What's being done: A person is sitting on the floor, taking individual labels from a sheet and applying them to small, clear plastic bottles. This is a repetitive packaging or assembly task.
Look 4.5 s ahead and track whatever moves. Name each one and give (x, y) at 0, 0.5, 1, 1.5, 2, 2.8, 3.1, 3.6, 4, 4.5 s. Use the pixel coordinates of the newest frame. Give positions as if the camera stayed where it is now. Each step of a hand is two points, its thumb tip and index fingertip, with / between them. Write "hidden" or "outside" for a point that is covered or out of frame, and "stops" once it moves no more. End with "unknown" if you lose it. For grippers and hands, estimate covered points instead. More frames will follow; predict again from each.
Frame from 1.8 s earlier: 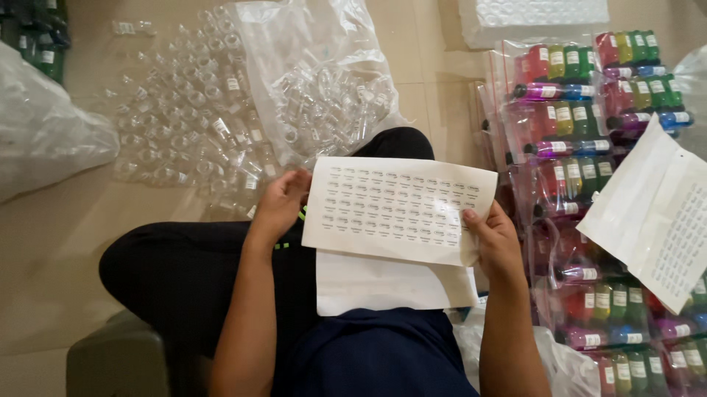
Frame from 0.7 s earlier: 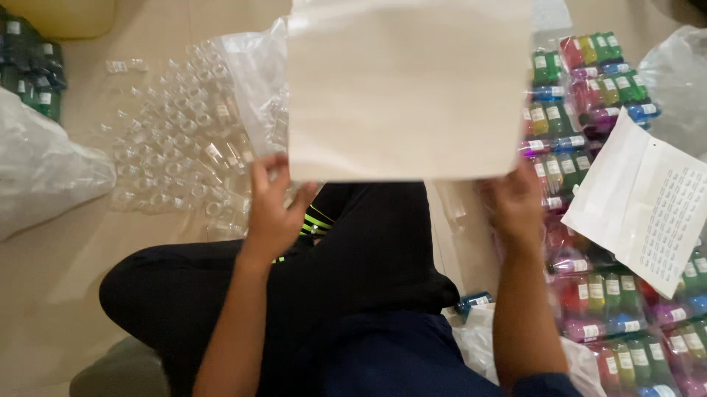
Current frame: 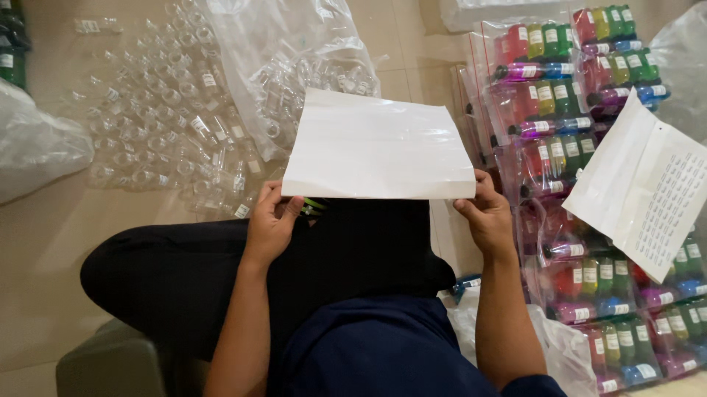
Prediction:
white label sheet: (379, 149) (367, 144) (357, 138) (353, 143) (348, 143) (350, 139) (352, 138) (380, 217) (404, 292) (404, 244)
left hand: (305, 202)/(304, 199) (299, 204)/(293, 217) (298, 205)/(290, 222) (301, 212)/(289, 226) (303, 219)/(289, 232) (301, 213)/(295, 215) (314, 222)/(302, 211) (277, 275)/(272, 270) (269, 267)/(269, 270) (315, 180)/(319, 185)
right hand: (453, 205)/(457, 199) (443, 178)/(448, 184) (436, 174)/(438, 185) (430, 172)/(434, 182) (427, 170)/(431, 180) (423, 179)/(428, 177) (423, 200)/(431, 185) (536, 246)/(524, 227) (557, 226)/(552, 223) (440, 157)/(450, 162)

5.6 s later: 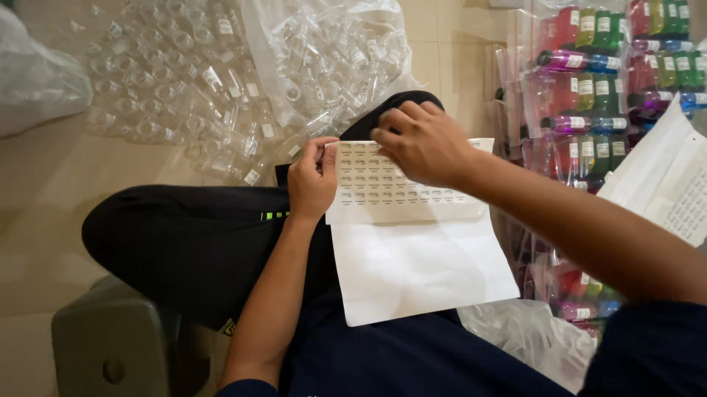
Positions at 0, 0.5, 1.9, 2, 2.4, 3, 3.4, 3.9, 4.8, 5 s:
white label sheet: (415, 226) (418, 226) (412, 196) stops
translucent plastic bag of bottles: (328, 44) (328, 44) outside outside outside (306, 2) (304, 8) (302, 10) (301, 16) (308, 6)
small printed label: hidden (342, 148) outside outside (383, 0) (378, 1) (373, 3) (370, 1) (354, 4) (353, 7)
left hand: (331, 151)/(337, 147) (334, 153)/(338, 151) outside outside outside outside (286, 32)/(266, 19) (255, 25)/(246, 2) outside outside
right hand: (377, 156)/(378, 144) (352, 155)/(351, 155) (393, 1)/(397, 5) (392, 2)/(396, 5) (387, 5)/(391, 7) (382, 7)/(386, 9) (379, 8)/(382, 10) (375, 7)/(377, 8) (359, 11)/(362, 14) (358, 13)/(360, 13)

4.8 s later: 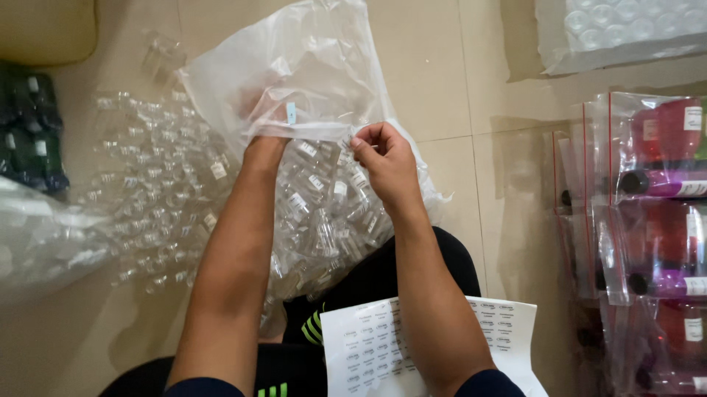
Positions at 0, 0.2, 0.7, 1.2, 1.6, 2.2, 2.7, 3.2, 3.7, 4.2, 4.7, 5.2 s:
translucent plastic bag of bottles: (307, 130) (307, 131) (298, 140) (295, 147) (282, 146) stops
small printed label: (349, 142) (349, 144) (363, 129) (356, 140) (333, 146) (305, 164) (288, 183) (268, 225) (279, 196) (278, 194) (281, 185) (288, 179)
small clear plastic bottle: hidden hidden (308, 184) (309, 255) (263, 261) (267, 231) (252, 210) (254, 229) (250, 233) (251, 236) (231, 215) (244, 224)
left hand: (249, 85)/(255, 73) (302, 94)/(299, 87) (337, 184)/(337, 170) (332, 276)/(337, 229) (242, 284)/(266, 237) (282, 242)/(282, 201) (239, 218)/(257, 201) (247, 222)/(273, 212) (229, 220)/(277, 218) (226, 225)/(277, 224) (215, 225)/(271, 213) (252, 238)/(270, 211)
right hand: (356, 148)/(359, 151) (354, 151)/(358, 147) (368, 134)/(370, 131) (364, 143)/(370, 139) (344, 153)/(351, 149) (316, 169)/(322, 166) (299, 186)/(306, 179) (276, 226)/(278, 219) (288, 199)/(295, 192) (285, 198)/(294, 191) (288, 189)/(296, 182) (295, 182)/(302, 175)

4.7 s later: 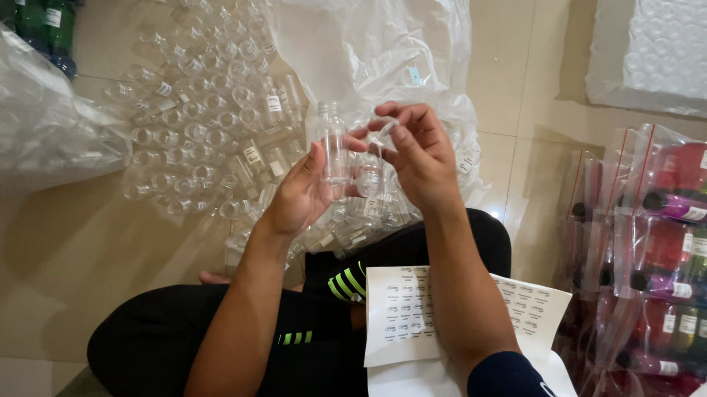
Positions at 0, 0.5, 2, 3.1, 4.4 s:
small printed label: (387, 129) (391, 126) (383, 150) (362, 162) (357, 156)
small clear plastic bottle: (334, 146) (340, 159) (338, 156) (352, 147) (354, 147)
left hand: (322, 151)/(369, 155) (354, 172)/(361, 153) (345, 164)/(341, 143) (350, 164)/(354, 148) (349, 161)/(357, 148)
right hand: (396, 134)/(400, 130) (400, 130)/(404, 126) (392, 157)/(395, 149) (367, 166)/(382, 137) (362, 160)/(379, 141)

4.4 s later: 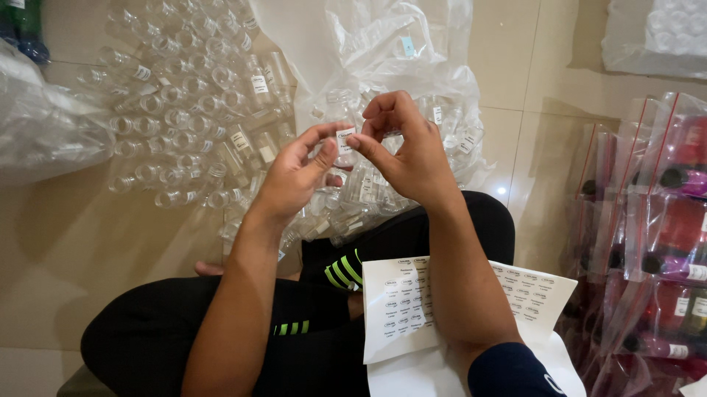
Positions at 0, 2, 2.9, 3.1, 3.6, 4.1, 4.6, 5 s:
white label sheet: (464, 344) (441, 375) (447, 384) stops
small clear plastic bottle: hidden (378, 285) (374, 283) (373, 285) (359, 248) (393, 214) (398, 205) (392, 212)
small printed label: hidden hidden hidden hidden (435, 274) (398, 287) (399, 272) (413, 255)
left hand: (337, 145)/(347, 130) (372, 304)/(371, 294) (368, 299)/(367, 294) (366, 301)/(368, 295) (381, 267)/(375, 270) (384, 241)/(384, 218) (382, 221)/(389, 206) (383, 235)/(395, 214)
right hand: (351, 144)/(368, 122) outside (412, 283)/(407, 273) (411, 284)/(404, 274) (441, 281)/(437, 279) (402, 294)/(404, 290) (402, 282)/(405, 275) (420, 261)/(420, 254)

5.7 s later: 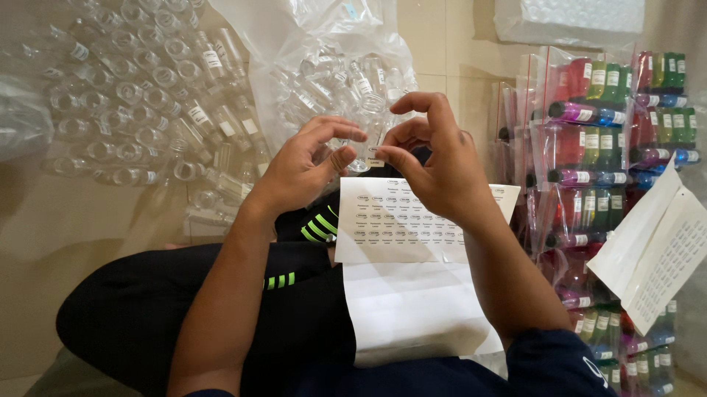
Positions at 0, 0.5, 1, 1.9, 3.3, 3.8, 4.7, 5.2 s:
small clear plastic bottle: hidden hidden hidden hidden (331, 113) (353, 131) (355, 132) (359, 137)
small printed label: hidden hidden hidden hidden (400, 156) (383, 143) (376, 149) (371, 152)
left hand: (357, 154)/(367, 142) (357, 156)/(367, 142) (353, 154)/(366, 146) (364, 174)/(357, 164) (335, 137)/(329, 84) (337, 141)/(351, 115) (347, 149)/(362, 124) (347, 150)/(364, 129)
right hand: (383, 156)/(399, 115) (381, 156)/(399, 116) (373, 154)/(397, 115) (381, 148)/(386, 117) (413, 157)/(413, 153) (387, 149)/(398, 126) (383, 153)/(398, 127) (380, 156)/(394, 126)

